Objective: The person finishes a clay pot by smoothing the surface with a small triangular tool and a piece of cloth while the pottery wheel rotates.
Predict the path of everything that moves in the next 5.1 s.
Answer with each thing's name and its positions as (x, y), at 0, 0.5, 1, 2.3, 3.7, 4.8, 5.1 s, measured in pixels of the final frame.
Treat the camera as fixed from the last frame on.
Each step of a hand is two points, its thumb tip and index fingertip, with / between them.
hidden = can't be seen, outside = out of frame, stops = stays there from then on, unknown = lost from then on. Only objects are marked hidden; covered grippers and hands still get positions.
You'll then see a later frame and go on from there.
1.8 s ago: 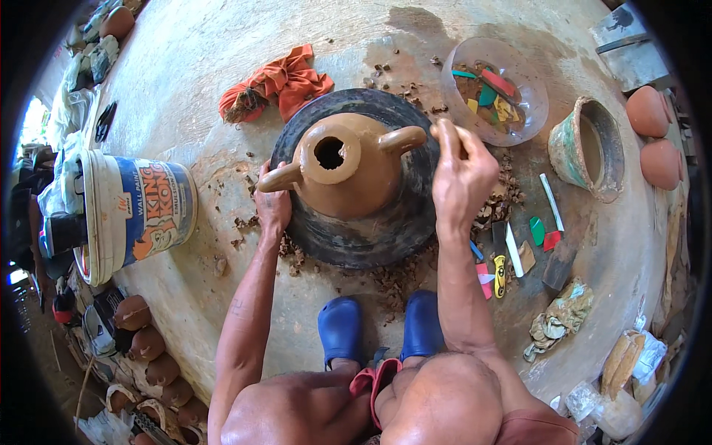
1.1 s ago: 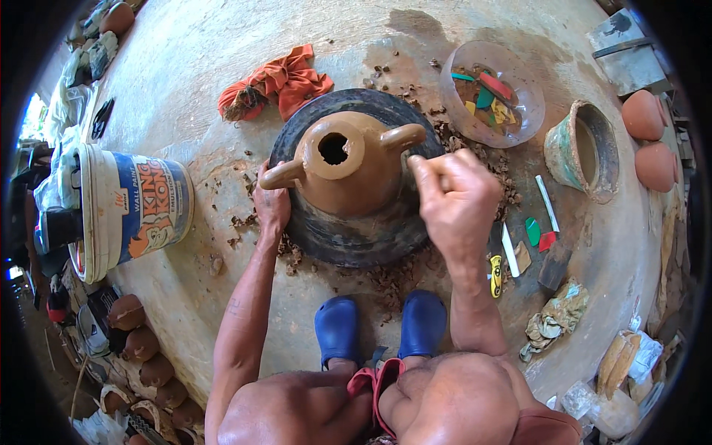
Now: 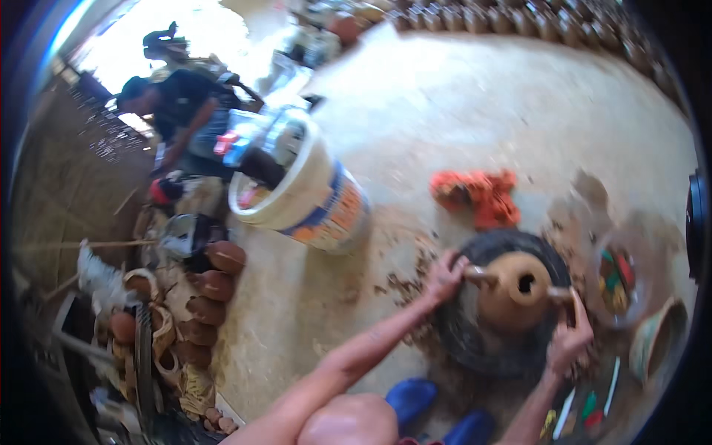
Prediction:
brown clay pot with two handles: (516, 291) (508, 291) (507, 288) (497, 290) (500, 291) stops
round black pottery wheel: (503, 306) (497, 302) (497, 301) (483, 304) stops
left hand: (465, 259)/(460, 252) (459, 260)/(450, 252) (459, 261)/(449, 252) (444, 264)/(437, 251) (447, 264)/(440, 252) stops
right hand: (559, 304)/(569, 287) (552, 297)/(556, 285) (545, 296)/(543, 289) (538, 293)/(544, 289) (542, 306)/(544, 298) (535, 303)/(549, 286) (544, 303)/(559, 283)

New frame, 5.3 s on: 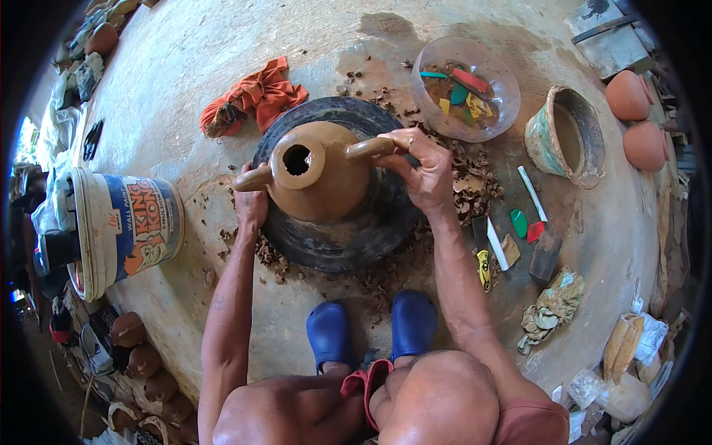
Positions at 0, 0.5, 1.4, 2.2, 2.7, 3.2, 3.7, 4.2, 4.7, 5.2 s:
brown clay pot with two handles: (317, 171) (323, 168) (320, 172) (314, 171) (319, 168) (318, 171) (319, 170) (321, 168) (333, 164) (321, 168)
round black pottery wheel: (337, 189) (343, 187) (313, 186) (328, 185) (338, 185) stops
left hand: (267, 170)/(258, 163) (266, 173)/(258, 168) (251, 179)/(246, 171) (262, 173)/(253, 161) (266, 166)/(258, 152) (272, 151)/(266, 150) (271, 151)/(266, 148) (269, 152)/(263, 147) (276, 147)/(268, 142) (275, 144)/(269, 140)
right hand: (373, 163)/(379, 140) (356, 161)/(380, 127) (348, 149)/(368, 125) (360, 166)/(365, 147) (409, 145)/(412, 136) (379, 176)/(397, 153) (388, 166)/(390, 140) (372, 170)/(375, 149) (414, 152)/(422, 152) (371, 176)/(383, 143)

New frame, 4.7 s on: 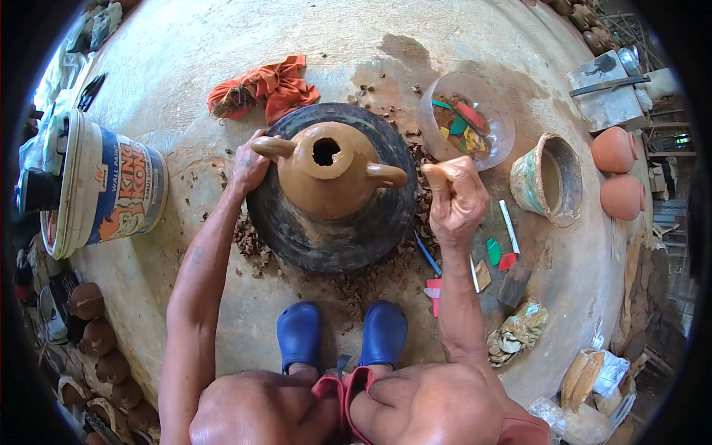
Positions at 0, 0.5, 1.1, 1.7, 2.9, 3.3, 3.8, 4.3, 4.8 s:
round black pottery wheel: (332, 191) (330, 192) (332, 192) (331, 191) (330, 191) (334, 183) (325, 152) (334, 181) (344, 189)
left hand: (279, 141)/(271, 135) (278, 138)/(271, 133) (274, 145)/(270, 133) (271, 153)/(267, 139) (266, 153)/(268, 150) (283, 143)/(275, 144) (281, 144)/(273, 139) (283, 143)/(273, 137) (294, 142)/(287, 136)
right hand: (422, 169)/(430, 171) (374, 185)/(392, 156) (373, 208)/(375, 182) (371, 213)/(380, 183) (380, 167)/(396, 143) (382, 164)/(402, 151) (378, 170)/(382, 154) (387, 178)/(390, 156) (390, 186)/(397, 169)

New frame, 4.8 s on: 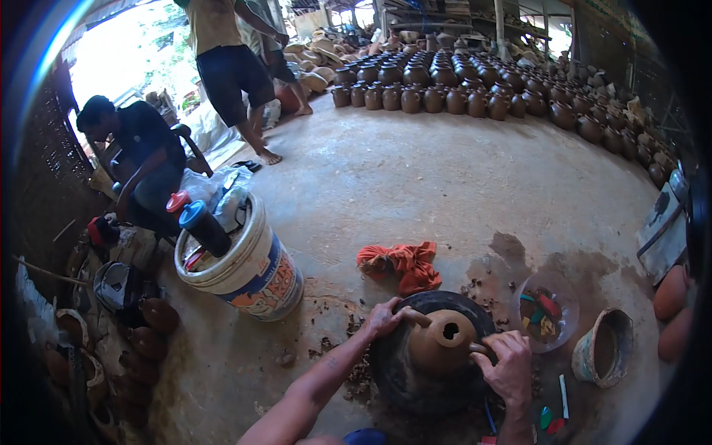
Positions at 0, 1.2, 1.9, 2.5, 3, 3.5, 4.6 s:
brown clay pot with two handles: (443, 342) (448, 336) (416, 345) (437, 345) (438, 343) (429, 342) (440, 337)
round black pottery wheel: (434, 354) (430, 351) (422, 352) (418, 355) (417, 354) (419, 351) (429, 348)
left hand: (407, 308)/(401, 301) (388, 350)/(366, 330) (383, 323)/(370, 306) (389, 338)/(375, 322) (387, 344)/(373, 328) (390, 354)/(370, 340) (396, 373)/(375, 355)
right hand: (474, 354)/(481, 343) (449, 396)/(438, 380) (414, 363)/(402, 344) (395, 320)/(401, 311) (410, 336)/(413, 328) (409, 367)/(420, 331) (388, 376)/(413, 341)

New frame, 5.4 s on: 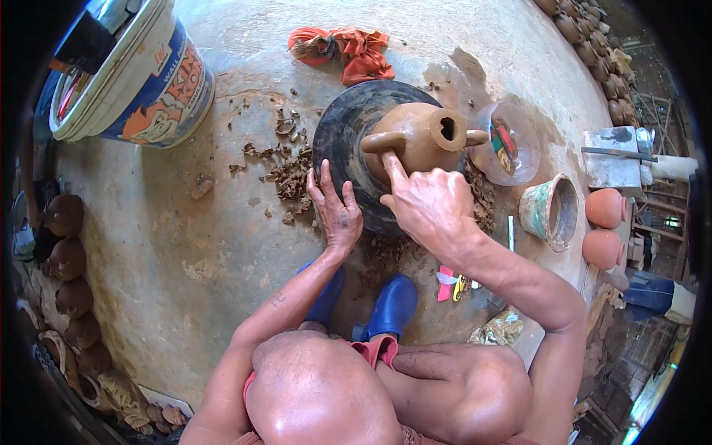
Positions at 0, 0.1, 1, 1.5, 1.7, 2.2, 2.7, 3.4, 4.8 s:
brown clay pot with two handles: (417, 144) (411, 142) (399, 150) (408, 142) (413, 143) (416, 144) (416, 143) (423, 136) (405, 150)
right hand: (386, 201)/(389, 150) (387, 198)/(389, 150) (392, 142)/(406, 128) (394, 157)/(402, 118) (371, 181)/(407, 130) (368, 193)/(406, 143) (364, 184)/(389, 139) (365, 150)/(370, 137) (390, 123)/(401, 118)

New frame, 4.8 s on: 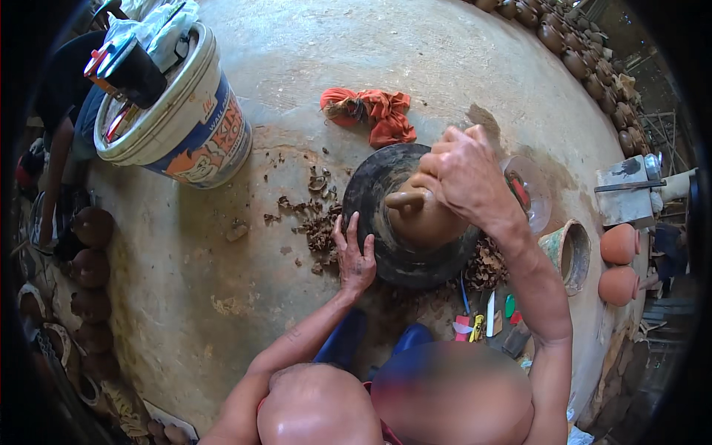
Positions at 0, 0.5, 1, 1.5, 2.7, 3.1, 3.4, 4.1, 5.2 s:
brown clay pot with two handles: (428, 211) (428, 210) (438, 204) (436, 204) (430, 200) (431, 200) (427, 199) (435, 201) (423, 195)
round black pottery wheel: (412, 216) (411, 215) (414, 216) (414, 216) (418, 218) (419, 219) (419, 219) (419, 218) (425, 221)
left hand: (370, 236)/(354, 212) (372, 234)/(356, 210) (375, 241)/(358, 217) (384, 255)/(355, 228) (355, 219)/(328, 196) (357, 222)/(329, 196) (357, 222)/(329, 196) (382, 257)/(334, 231) (357, 258)/(344, 227)
right hand: (416, 187)/(425, 182) (417, 195)/(424, 187) (402, 241)/(429, 191) (434, 247)/(433, 201) (406, 259)/(407, 231) (411, 259)/(406, 228) (400, 264)/(402, 236) (417, 243)/(482, 214) (424, 304)/(421, 311)

